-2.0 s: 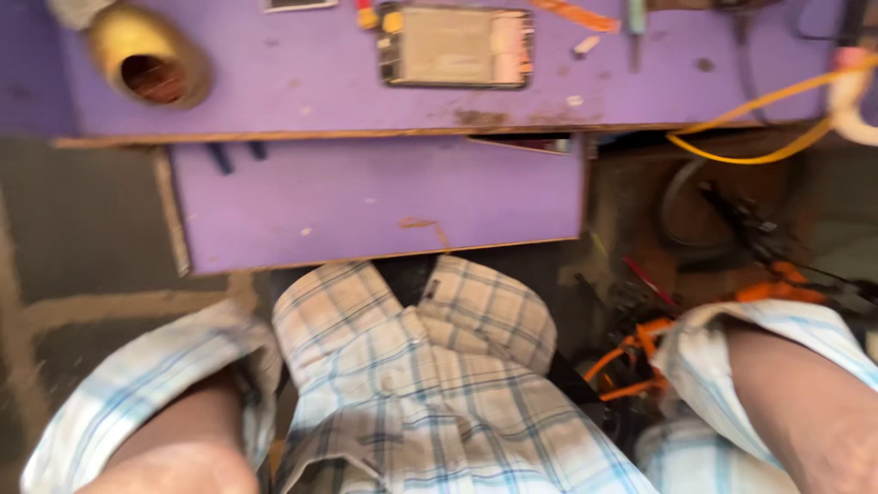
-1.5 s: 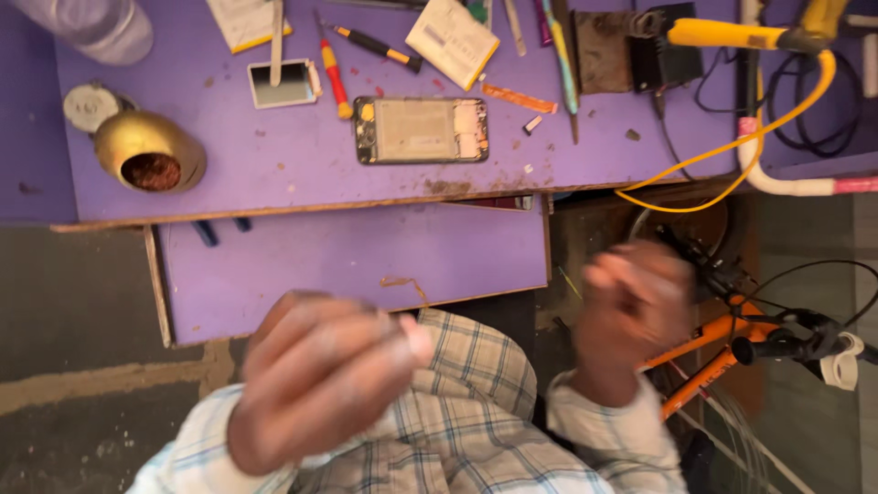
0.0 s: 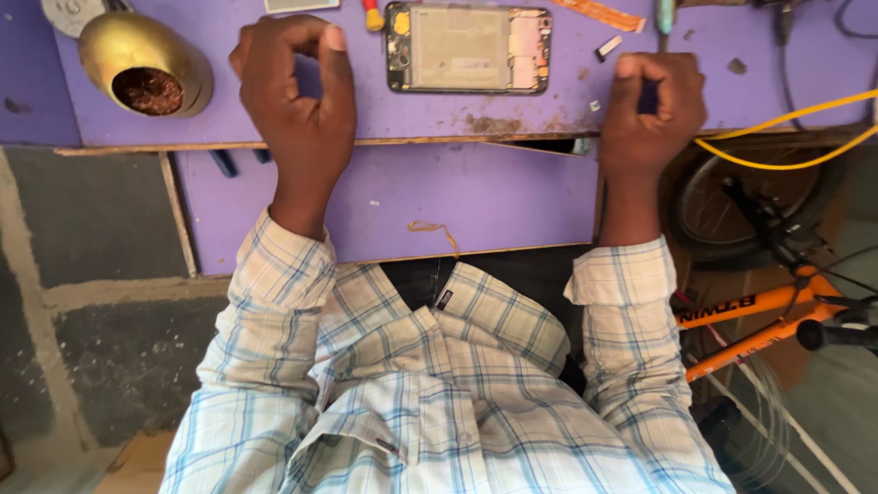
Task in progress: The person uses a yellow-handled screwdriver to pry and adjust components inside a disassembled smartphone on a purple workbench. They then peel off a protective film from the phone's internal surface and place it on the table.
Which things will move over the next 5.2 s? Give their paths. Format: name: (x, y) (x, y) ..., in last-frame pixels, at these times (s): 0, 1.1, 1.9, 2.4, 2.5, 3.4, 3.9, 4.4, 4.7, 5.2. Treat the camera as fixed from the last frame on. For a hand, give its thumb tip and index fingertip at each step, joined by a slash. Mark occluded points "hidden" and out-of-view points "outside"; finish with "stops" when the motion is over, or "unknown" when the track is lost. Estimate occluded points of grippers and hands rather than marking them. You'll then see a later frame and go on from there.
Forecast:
disassembled smartphone: (468, 48) (468, 48) (468, 48) (468, 48) (468, 48) (468, 48) (468, 48) (453, 21) (451, 15) (461, 5)
left hand: (350, 41)/(343, 45) (474, 92)/(471, 89) (475, 94)/(472, 88) (476, 91)/(473, 80) (475, 90)/(472, 77) (482, 93)/(477, 86) (330, 56)/(330, 32) (464, 115)/(476, 102) (463, 116)/(479, 98) (465, 116)/(479, 90)
right hand: (619, 56)/(626, 69) (614, 70)/(621, 84) (685, 50)/(718, 36) (493, 114)/(516, 98) (488, 110)/(509, 87) (481, 102)/(497, 98) (494, 96)/(505, 96) (498, 108)/(510, 107) stops

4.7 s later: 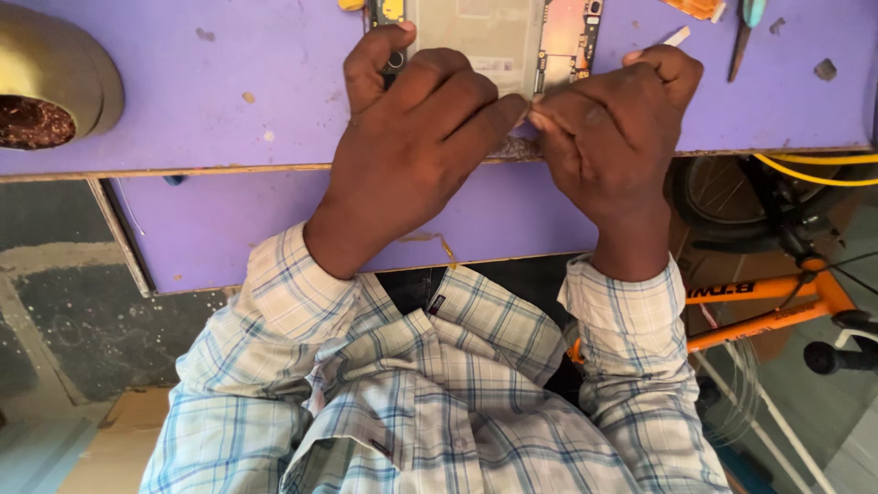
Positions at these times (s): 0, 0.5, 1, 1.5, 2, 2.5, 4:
disassembled smartphone: (488, 38) (494, 34) (479, 35) (486, 44) (500, 55) (492, 54) (453, 9)
left hand: (481, 121)/(505, 102) (483, 123)/(507, 91) (484, 120)/(504, 94) (482, 117)/(507, 96) (485, 121)/(510, 101) (475, 116)/(498, 96) (489, 85)/(491, 79)
right hand: (526, 101)/(548, 107) (529, 102)/(552, 104) (532, 106)/(549, 107) outside/(863, 102) outside/(864, 157) outside/(874, 208) (780, 235)/(746, 222)

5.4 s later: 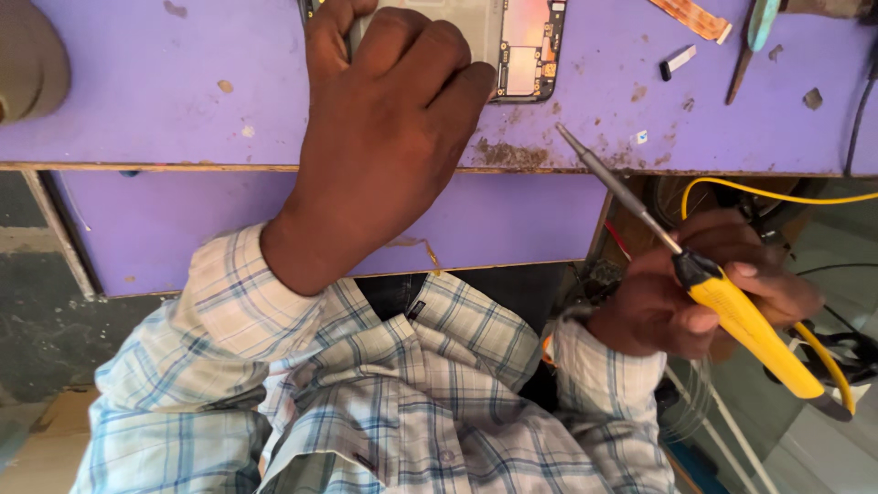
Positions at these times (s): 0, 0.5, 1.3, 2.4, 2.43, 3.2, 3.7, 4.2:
yellow-handled soldering iron: (707, 281) (726, 209) (726, 243) (711, 205) (711, 206) (715, 197) stops
disassembled smartphone: (460, 25) (455, 9) outside outside stops
left hand: (445, 109)/(470, 84) (454, 97)/(477, 67) (453, 92)/(468, 53) (446, 89)/(458, 53) (446, 88)/(459, 52) (451, 96)/(461, 57) stops
right hand: (710, 323)/(748, 272) (772, 262)/(787, 220) (759, 258)/(772, 253) (750, 249)/(746, 215) (753, 251)/(746, 217) (753, 226)/(750, 180) (756, 236)/(767, 199) (750, 225)/(752, 181)

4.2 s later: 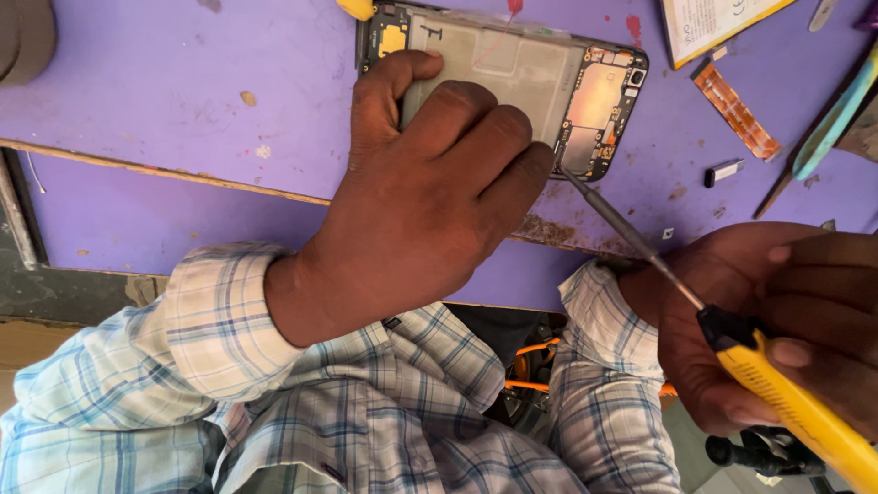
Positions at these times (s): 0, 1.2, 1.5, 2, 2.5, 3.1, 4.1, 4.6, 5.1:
yellow-handled soldering iron: (733, 339) (743, 341) (752, 343) (784, 342) (833, 332) (821, 306) (830, 316) (828, 315) (795, 311)
disassembled smartphone: (505, 89) (508, 88) (502, 90) (514, 106) (514, 106) (516, 85) (514, 89) (515, 89) (510, 96)
left hand: (502, 195)/(524, 156) (503, 194)/(526, 156) (500, 190)/(525, 157) (537, 205)/(531, 169) (518, 60)/(497, 27) (502, 126)/(542, 114) (532, 141)/(575, 126) (538, 159)/(567, 147) (527, 166)/(557, 139)
right hand: (761, 375)/(779, 343) (749, 384)/(789, 380) (781, 388)/(787, 347) (815, 397)/(821, 329) (870, 401)/(843, 331) (866, 375)/(829, 304) (875, 392)/(846, 320) (876, 386)/(845, 311) (840, 379)/(812, 317)

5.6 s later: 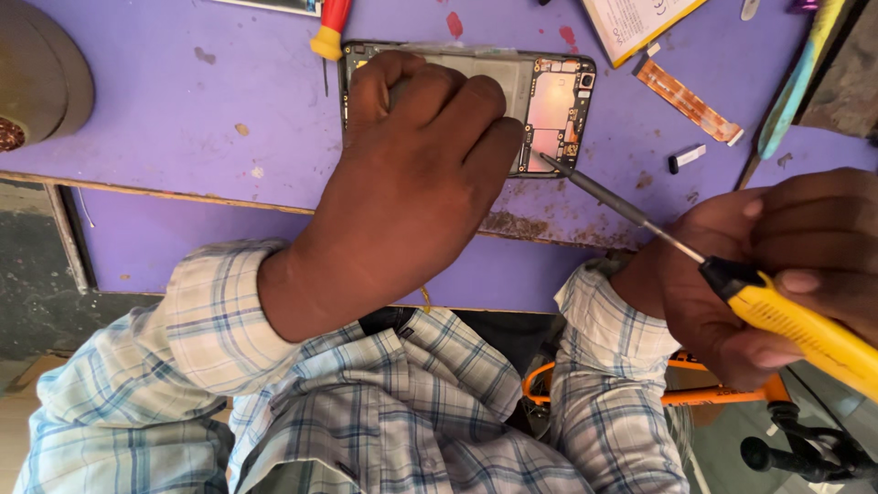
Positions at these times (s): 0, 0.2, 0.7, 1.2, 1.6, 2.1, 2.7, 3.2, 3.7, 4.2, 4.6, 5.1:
yellow-handled soldering iron: (738, 285) (719, 284) (701, 283) (697, 281) (699, 278) (720, 282) (711, 276) (722, 283) stops
left hand: (482, 162)/(488, 146) (481, 163)/(484, 150) (490, 164)/(482, 153) (495, 165)/(487, 155) (493, 167)/(488, 154) (493, 166)/(487, 161) (498, 165)/(487, 161) stops
right hand: (785, 343)/(759, 287) (769, 349)/(755, 288) (716, 333)/(739, 284) (706, 320)/(728, 280) (733, 317)/(741, 268) (753, 334)/(744, 287) (760, 304)/(780, 288) (783, 344)/(756, 294) (767, 350)/(749, 286) (760, 312)/(783, 294) (756, 342)/(741, 291) (761, 345)/(743, 288)

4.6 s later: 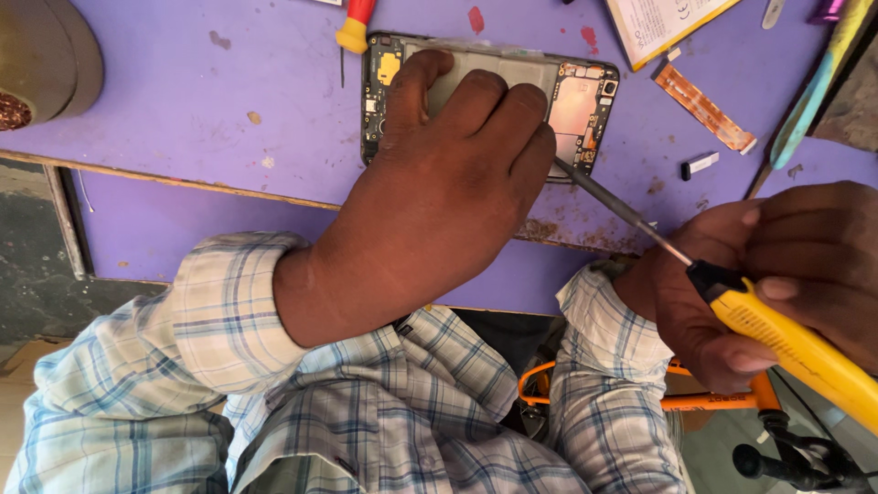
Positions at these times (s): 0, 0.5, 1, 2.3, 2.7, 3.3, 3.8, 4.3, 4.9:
yellow-handled soldering iron: (722, 290) (725, 290) (720, 286) (759, 298) (755, 321) (714, 336) (738, 342) (768, 332) (767, 328)
disassembled smartphone: (488, 107) (490, 106) (488, 105) (496, 130) (495, 134) (497, 120) stops
left hand: (515, 175)/(503, 162) (516, 172)/(505, 160) (514, 173)/(506, 154) (522, 168)/(545, 146) (516, 169)/(533, 152) (516, 155)/(538, 139) (524, 156)/(538, 145) (529, 166)/(538, 160) (525, 181)/(530, 178)
right hand: (762, 349)/(748, 299) (768, 353)/(750, 296) (782, 351)/(769, 293) (758, 349)/(793, 341) (812, 371)/(777, 312) (747, 391)/(753, 327) (791, 407)/(770, 335) (830, 412)/(797, 338) (825, 402)/(783, 333)

